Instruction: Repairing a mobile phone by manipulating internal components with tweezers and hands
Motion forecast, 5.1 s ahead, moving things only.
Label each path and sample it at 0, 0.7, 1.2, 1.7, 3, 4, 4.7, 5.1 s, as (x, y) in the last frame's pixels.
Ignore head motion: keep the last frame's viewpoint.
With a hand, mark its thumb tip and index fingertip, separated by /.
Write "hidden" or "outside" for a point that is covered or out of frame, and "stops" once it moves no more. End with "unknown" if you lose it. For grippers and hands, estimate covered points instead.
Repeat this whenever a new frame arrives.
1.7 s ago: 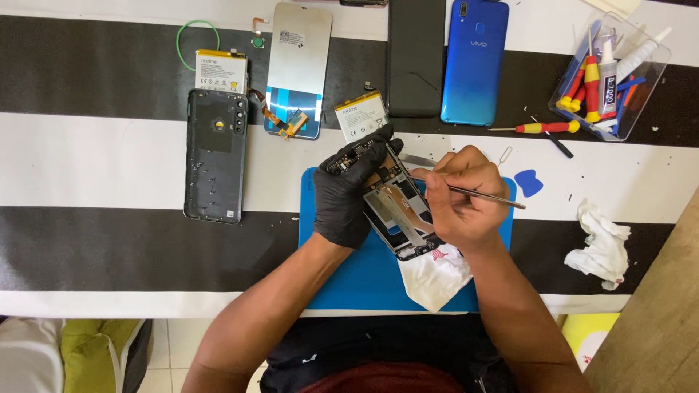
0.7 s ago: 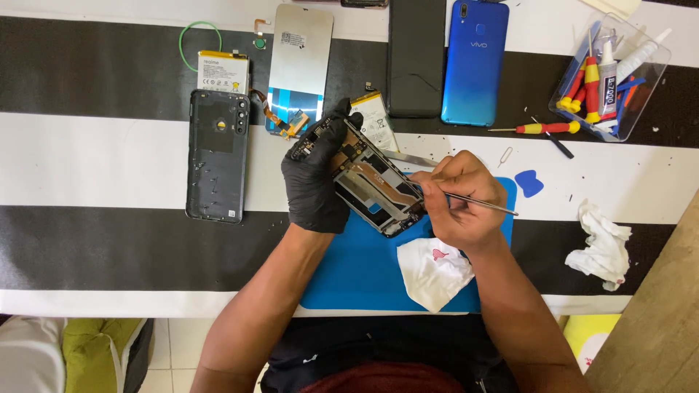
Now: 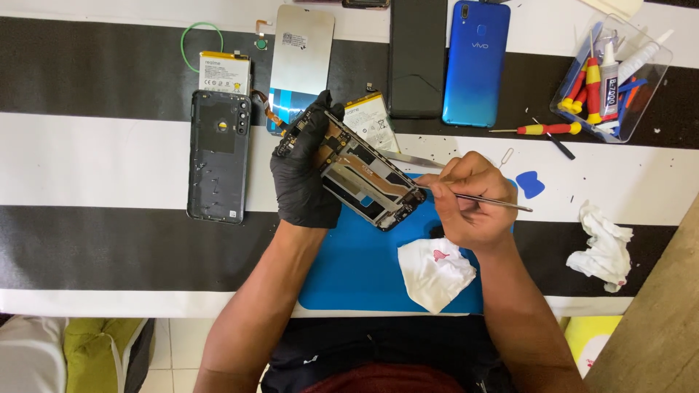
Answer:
opened phone chassis with circuit board: (353, 169) (400, 201) (401, 202) (400, 199) (400, 198) (399, 199) (397, 208) (385, 220)
metal tweezers: (475, 198) (498, 165) (490, 144) (493, 136) (494, 127) (510, 143) (517, 162) (507, 166)
left hand: (329, 102)/(331, 101) (401, 149)/(402, 140) (388, 146)/(402, 139) (382, 142)/(390, 132) (405, 145)/(405, 117) (416, 163)/(412, 120) (420, 163)/(417, 147) (427, 159)/(427, 147)
right hand: (437, 183)/(447, 192) (471, 155)/(473, 151) (465, 132)/(465, 131) (471, 119)/(469, 122) (470, 111)/(470, 118) (493, 128)/(490, 137) (495, 155)/(494, 159) (474, 180)/(478, 167)

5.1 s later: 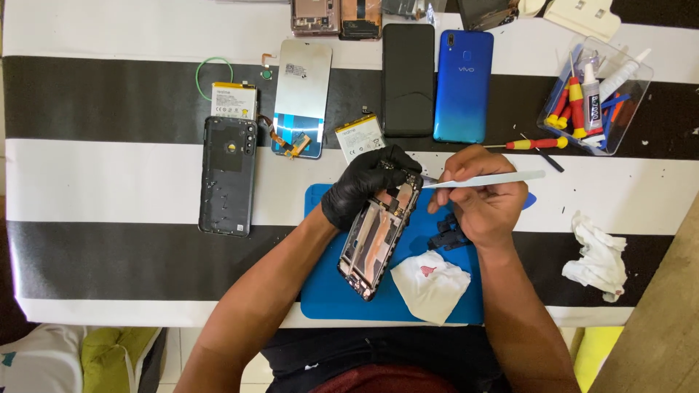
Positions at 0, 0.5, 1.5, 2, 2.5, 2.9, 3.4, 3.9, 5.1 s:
opened phone chassis with circuit board: (379, 231) (379, 236) (386, 195) (419, 169) (389, 158) (380, 163) (346, 142) (346, 142) (382, 169)
metal tweezers: (484, 180) (485, 176) (449, 210) (482, 196) (568, 174) (560, 193) (498, 187) stops
black plastic motherboard cover: (449, 234) (449, 234) (449, 234) (449, 234) (449, 234) (449, 234) (449, 234) (463, 240) (455, 242)
left hand: (415, 174)/(417, 163) (417, 176)/(428, 176) (374, 134)/(391, 111) (402, 163)/(391, 126) (378, 157)/(376, 120) (372, 154)/(370, 120) (330, 142)/(325, 105) (333, 132)/(321, 91) (373, 162)/(366, 123)
right hand: (454, 192)/(460, 181) (457, 190)/(461, 182) (416, 183)/(419, 143) (449, 164)/(460, 131) (537, 140)/(554, 125) (525, 177)/(542, 157) (520, 181)/(535, 165) (488, 234)/(501, 213) (472, 252)/(480, 222)

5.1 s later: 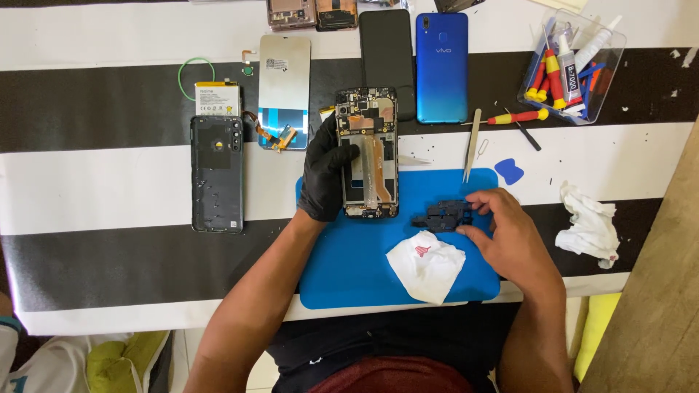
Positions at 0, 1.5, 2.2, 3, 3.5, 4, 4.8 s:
opened phone chassis with circuit board: (368, 153) (370, 153) (363, 139) (482, 90) (507, 68) (496, 74) (499, 69)
left hand: (358, 146)/(349, 108) (366, 148)/(349, 110) (347, 146)/(342, 104) (370, 139)/(376, 110) (284, 93)/(276, 64) (368, 131)/(360, 106) (337, 117)/(338, 102)
right hand: (464, 228)/(469, 198) outside (480, 166)/(482, 156) (499, 118)/(488, 123) (520, 101)/(514, 109) (509, 98)/(501, 110) (522, 98)/(506, 106)

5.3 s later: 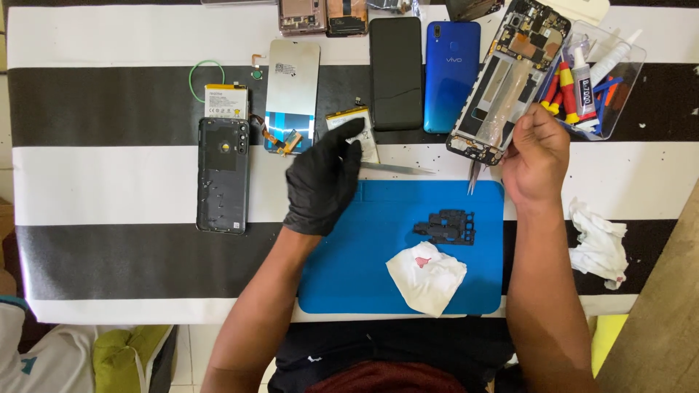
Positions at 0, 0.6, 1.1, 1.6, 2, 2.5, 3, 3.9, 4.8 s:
opened phone chassis with circuit board: (509, 81) (508, 83) (505, 83) (502, 82) (503, 84) (502, 85) (502, 85) (497, 88) (495, 88)
black phone back cover: (223, 176) (221, 172) (217, 178) (217, 178) (217, 178) (217, 178) (217, 178) (172, 170) (165, 170)
white battery with yellow edges: (226, 109) (226, 109) (226, 109) (226, 109) (226, 109) (226, 109) (226, 105) (212, 95) (217, 100)
left hand: (349, 132)/(345, 119) (255, 175)/(185, 136) (289, 121)/(259, 98) (299, 129)/(280, 105) (272, 137)/(273, 107) (267, 122)/(268, 91) (259, 123)/(191, 75) (229, 97)/(199, 83) (248, 112)/(246, 102)
right hand: (529, 114)/(512, 123) (528, 114)/(516, 127) (526, 111)/(516, 126) (521, 111)/(510, 124) (523, 112)/(514, 128) (523, 113)/(513, 127) (522, 112)/(511, 126) (521, 116)/(512, 131) (513, 121)/(504, 125)

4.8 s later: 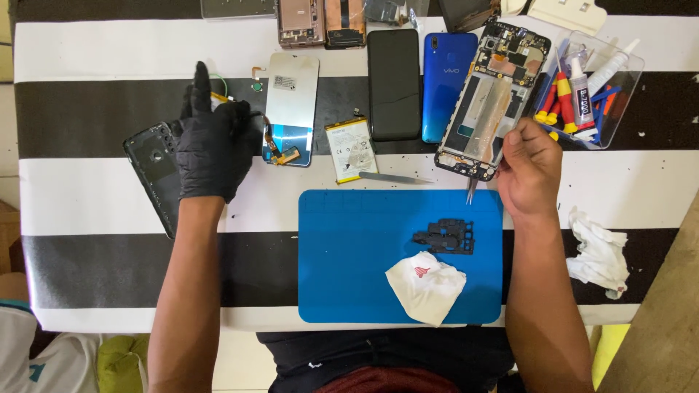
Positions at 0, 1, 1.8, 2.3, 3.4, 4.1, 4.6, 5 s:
opened phone chassis with circuit board: (493, 100) (492, 103) (488, 104) (480, 108) (462, 116) (439, 130) (434, 130) (430, 130)
white battery with yellow edges: (220, 112) (210, 124) stops
silver-backed display panel with flex cable: (291, 109) (291, 109) (292, 108) (296, 105) (400, 160) (408, 191) stops
left hand: (250, 124)/(248, 114) (257, 116)/(248, 115) (314, 139)/(250, 92) (325, 135)/(271, 106) (387, 159)/(378, 148) (402, 188)/(402, 152) (397, 185)/(403, 153) (391, 189)/(396, 157)
right hand: (511, 133)/(502, 137) (510, 125)/(502, 142) (509, 134)/(498, 147) (501, 137)/(489, 147) (478, 151)/(467, 157) (453, 165)/(446, 170) (449, 163)/(441, 170) (445, 160)/(439, 170)

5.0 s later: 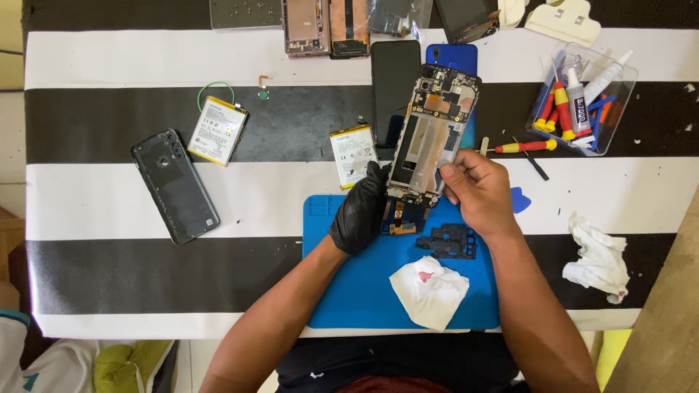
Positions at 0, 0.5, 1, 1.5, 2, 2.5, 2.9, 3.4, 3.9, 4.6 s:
opened phone chassis with circuit board: (433, 136) (432, 137) (419, 150) (412, 156) (404, 163) (406, 163) (402, 167) (404, 168) (401, 173) (403, 178)
silver-backed display panel with flex cable: (407, 194) (410, 188) (409, 174) (406, 168) (400, 166) (400, 165) (398, 163) (401, 166) (401, 170) (402, 174)
left hand: (393, 195)/(399, 163) (396, 190)/(397, 158) (390, 190)/(389, 159) (388, 182)/(385, 152) (391, 183)/(384, 153) (372, 169)/(370, 149) (371, 162)/(373, 148) (380, 162)/(385, 145) (378, 160)/(383, 145) (379, 163)/(386, 150)
right hand: (447, 165)/(441, 175) (444, 165)/(440, 178) (438, 169)/(437, 189) (433, 172)/(437, 195) (427, 178)/(430, 201) (427, 181)/(428, 200) (421, 186)/(424, 207) (429, 181)/(430, 205) (422, 184)/(428, 210) (424, 178)/(432, 192)

